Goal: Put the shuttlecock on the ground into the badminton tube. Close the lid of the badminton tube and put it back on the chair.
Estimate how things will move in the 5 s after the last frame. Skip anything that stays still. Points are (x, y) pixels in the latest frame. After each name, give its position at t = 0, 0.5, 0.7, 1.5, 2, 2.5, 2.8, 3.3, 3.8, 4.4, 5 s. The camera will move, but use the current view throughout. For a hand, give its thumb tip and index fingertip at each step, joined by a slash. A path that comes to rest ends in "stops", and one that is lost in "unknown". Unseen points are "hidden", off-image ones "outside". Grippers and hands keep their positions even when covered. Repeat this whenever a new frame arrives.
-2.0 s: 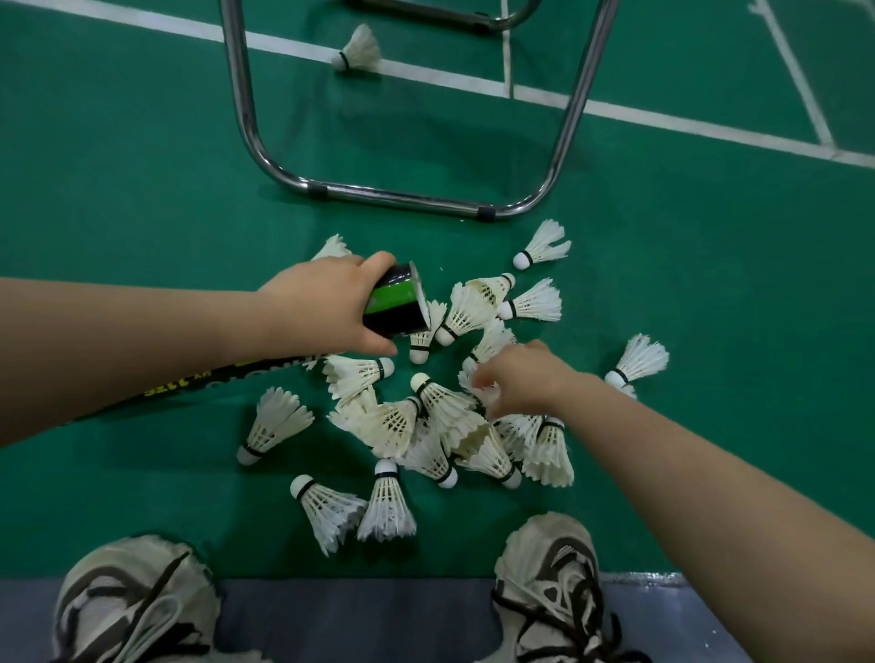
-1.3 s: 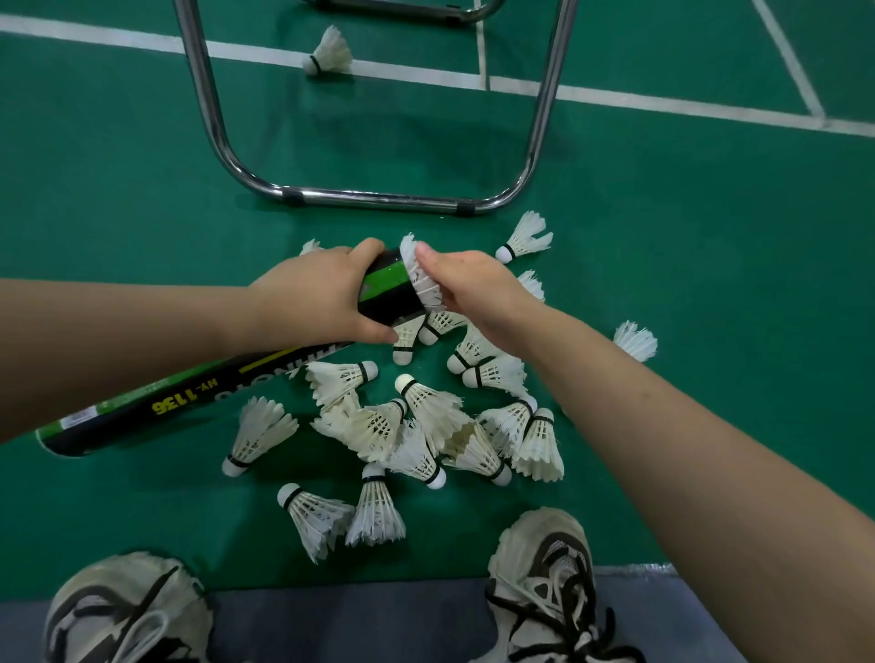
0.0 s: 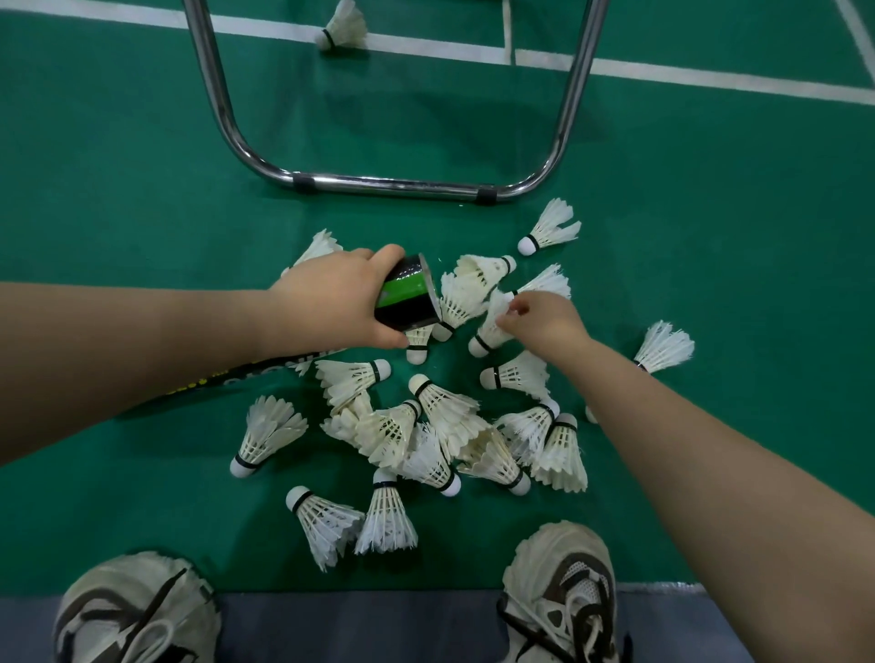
black and green shuttlecock tube: (267, 355) (254, 357) (245, 355) (201, 325) (152, 225) (15, 152) outside outside outside outside outside
white feather shuttlecock: (492, 325) (433, 250) (415, 255) hidden hidden hidden hidden hidden hidden hidden hidden
left hand: (412, 340)/(402, 258) (414, 332)/(396, 254) (409, 326)/(392, 244) (383, 258)/(349, 158) (278, 83)/outside outside outside outside outside outside outside
right hand: (501, 315)/(505, 322) (434, 263)/(435, 276) (416, 241)/(405, 311) (343, 140)/(350, 203) outside/(201, 32) outside outside outside outside outside outside

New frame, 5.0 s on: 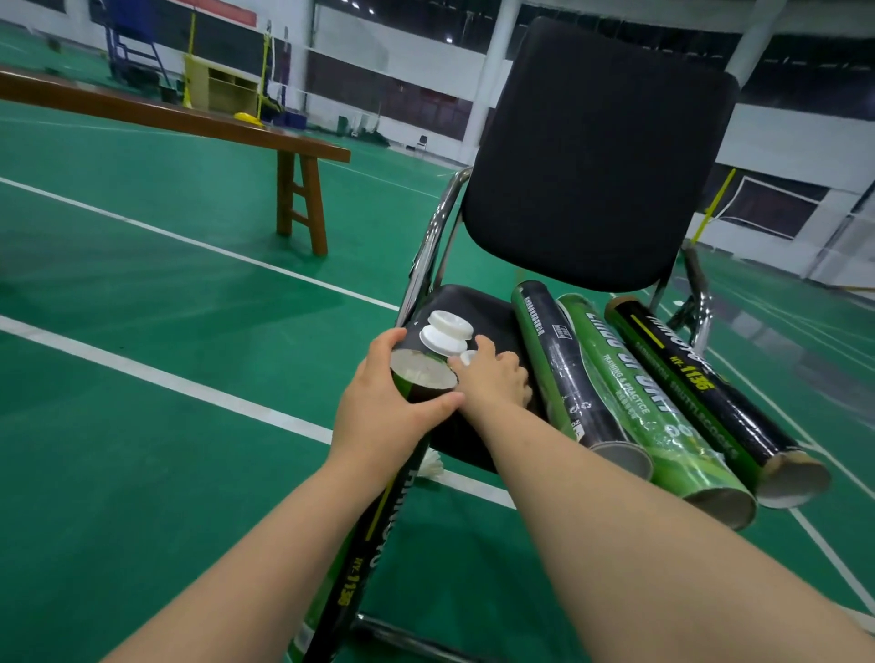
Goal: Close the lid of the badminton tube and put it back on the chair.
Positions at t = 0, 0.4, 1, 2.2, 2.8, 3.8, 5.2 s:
black and green shuttlecock tube: (372, 526) (353, 542) outside outside outside outside (747, 395)
white plastic tube lid: (468, 358) (475, 370) (216, 625) (190, 662) outside hidden (788, 503)
left hand: (461, 390)/(408, 322) (447, 425)/(397, 342) outside/(218, 577) outside/(185, 621) outside/(195, 654) unknown
right hand: (456, 353)/(483, 334) (491, 314)/(478, 311) outside/(233, 584) outside/(141, 647) outside unknown

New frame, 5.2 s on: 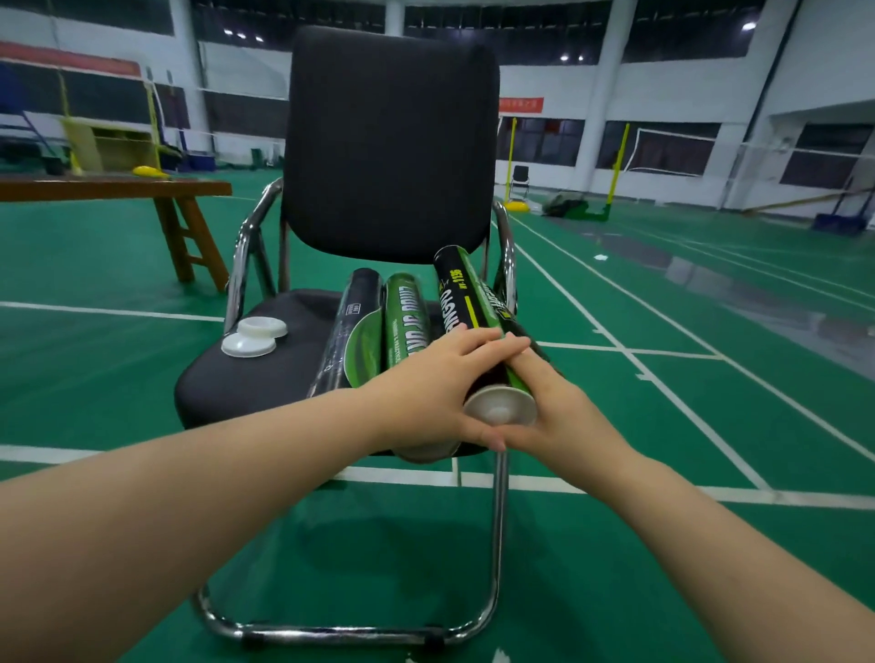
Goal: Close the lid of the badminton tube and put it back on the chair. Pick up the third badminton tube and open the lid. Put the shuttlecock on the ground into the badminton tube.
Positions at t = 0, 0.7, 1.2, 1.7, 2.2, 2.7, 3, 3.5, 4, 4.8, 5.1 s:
black and green shuttlecock tube: (476, 325) (439, 339) (453, 349) (455, 385) (456, 421) stops
light green shuttlecock tube: (407, 325) (387, 341) (388, 347) (397, 320) (131, 386) outside outside outside outside outside outside
white plastic tube lid: (500, 406) (507, 421) (511, 431) (498, 423) (486, 415) (473, 408) stops
left hand: (514, 444)/(531, 329) (429, 421)/(438, 344) (410, 424)/(408, 341) (417, 416)/(434, 303) unknown
right hand: (475, 431)/(472, 340) (420, 508)/(418, 366) (399, 445)/(402, 374) (406, 418)/(422, 326) unknown

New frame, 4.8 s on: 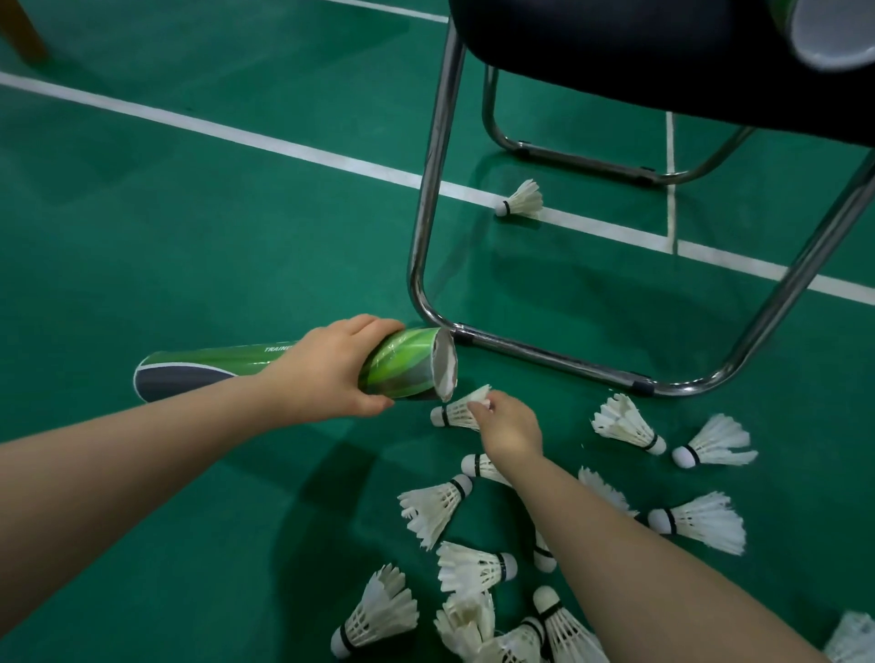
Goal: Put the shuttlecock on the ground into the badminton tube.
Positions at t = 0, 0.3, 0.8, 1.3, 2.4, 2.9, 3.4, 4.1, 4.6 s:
light green shuttlecock tube: (294, 370) (284, 378) (320, 401) (327, 423) (323, 415) (327, 439) (387, 411) (419, 390) (408, 388)
white feather shuttlecock: (626, 422) (626, 422) (626, 422) (626, 422) (626, 422) (626, 422) (626, 422) (617, 419) (596, 386)
white feather shuttlecock: (462, 410) (504, 361) hidden hidden hidden hidden hidden hidden hidden
white feather shuttlecock: (485, 468) (485, 468) (485, 468) (485, 468) (486, 404) hidden hidden hidden hidden
left hand: (396, 404)/(404, 328) (394, 410)/(400, 334) (431, 442)/(440, 356) (446, 465)/(455, 381) (441, 453)/(436, 369) (440, 507)/(446, 416) (500, 457)/(509, 380) (534, 428)/(544, 351) (522, 423)/(534, 346)
right hand: (475, 397)/(478, 410) (537, 345)/(524, 382) (431, 396)/(418, 413) (536, 415)/(537, 417) (469, 428)/(460, 393) (427, 513)/(416, 487) (541, 432)/(530, 430) (602, 443)/(635, 385) (590, 389)/(601, 368)

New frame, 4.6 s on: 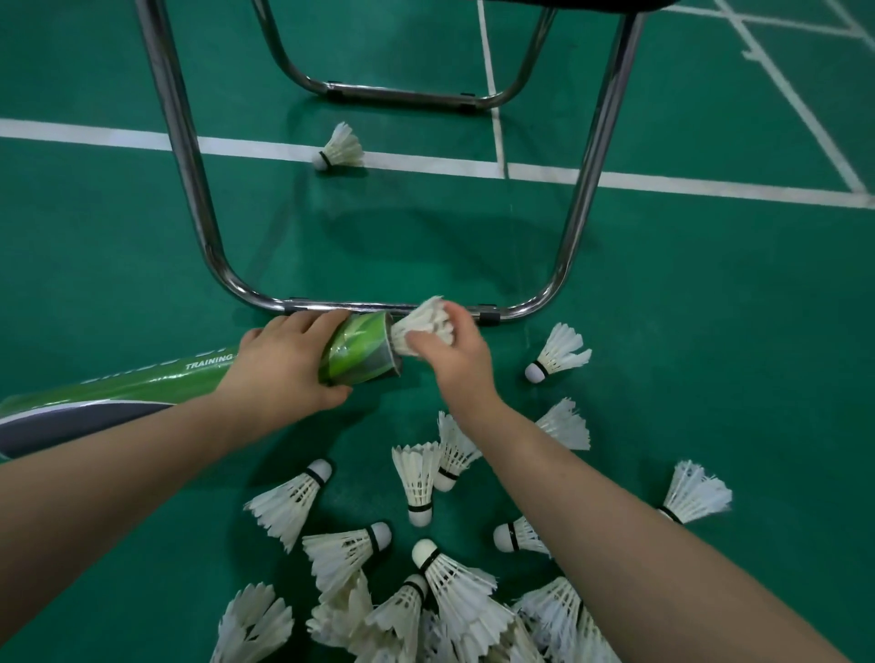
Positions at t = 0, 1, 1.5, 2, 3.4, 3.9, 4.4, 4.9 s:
light green shuttlecock tube: (198, 387) (60, 475) outside outside (34, 521) outside outside outside
white feather shuttlecock: (288, 502) (288, 502) (288, 502) (262, 498) hidden hidden hidden hidden
white feather shuttlecock: (344, 554) (344, 554) (344, 554) (344, 554) (344, 554) (344, 554) (314, 535) (335, 408)
left hand: (352, 386)/(348, 302) (230, 485)/(241, 377) (162, 477)/(153, 373) (143, 483)/(131, 377) (235, 504)/(230, 400) (189, 499)/(178, 394) (182, 508)/(171, 402) (172, 500)/(159, 393)
right hand: (402, 332)/(424, 306) (223, 504)/(227, 479) (314, 496)/(268, 440) (267, 518)/(228, 456) (213, 532)/(202, 499) (317, 493)/(281, 458) (322, 546)/(264, 507) (302, 454)/(326, 374)

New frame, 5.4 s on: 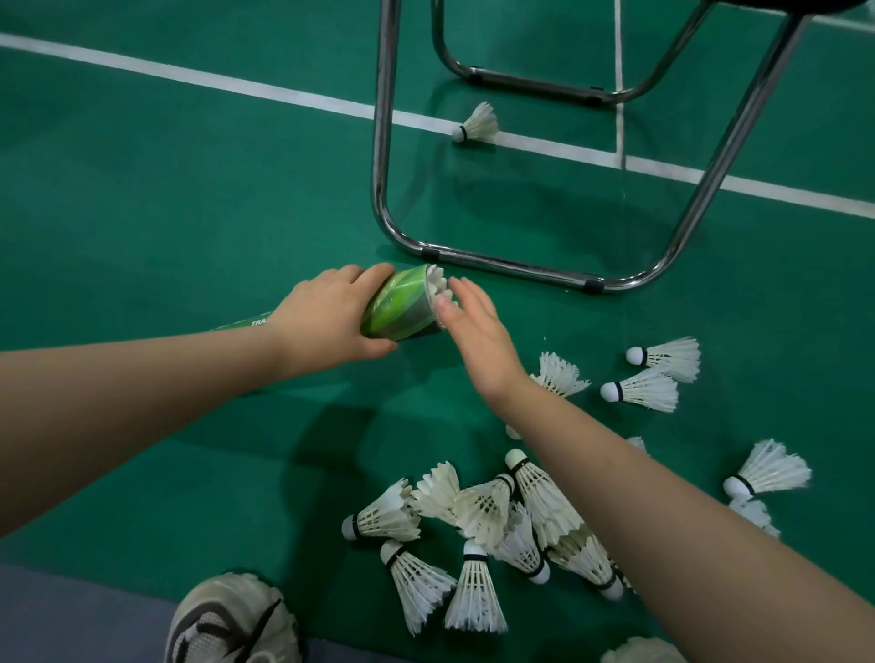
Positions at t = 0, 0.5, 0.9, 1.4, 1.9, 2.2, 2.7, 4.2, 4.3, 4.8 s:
light green shuttlecock tube: (294, 325) (288, 329) (301, 328) (320, 331) (337, 322) (337, 319) (317, 343) (233, 403) (236, 400) (238, 374)
white feather shuttlecock: (514, 431) (514, 431) (514, 431) (515, 401) (532, 284) hidden hidden hidden hidden hidden
white feather shuttlecock: (383, 514) (383, 514) (383, 514) (383, 514) (383, 514) (383, 514) (383, 514) (383, 514) (385, 483) (468, 369)
left hand: (397, 342)/(393, 264) (403, 347)/(402, 273) (417, 347)/(417, 267) (431, 353)/(433, 280) (443, 343)/(442, 273) (451, 343)/(450, 269) (432, 378)/(439, 305) (355, 442)/(371, 362) (357, 437)/(371, 355) (355, 397)/(357, 317)
right hand: (436, 296)/(446, 274) (404, 343)/(399, 341) (485, 264)/(466, 284) (504, 389)/(511, 372) (543, 272)/(528, 296) (493, 286)/(472, 313) (426, 329)/(415, 346) (399, 519)/(387, 454) (398, 504)/(396, 436) (486, 362)/(498, 335)

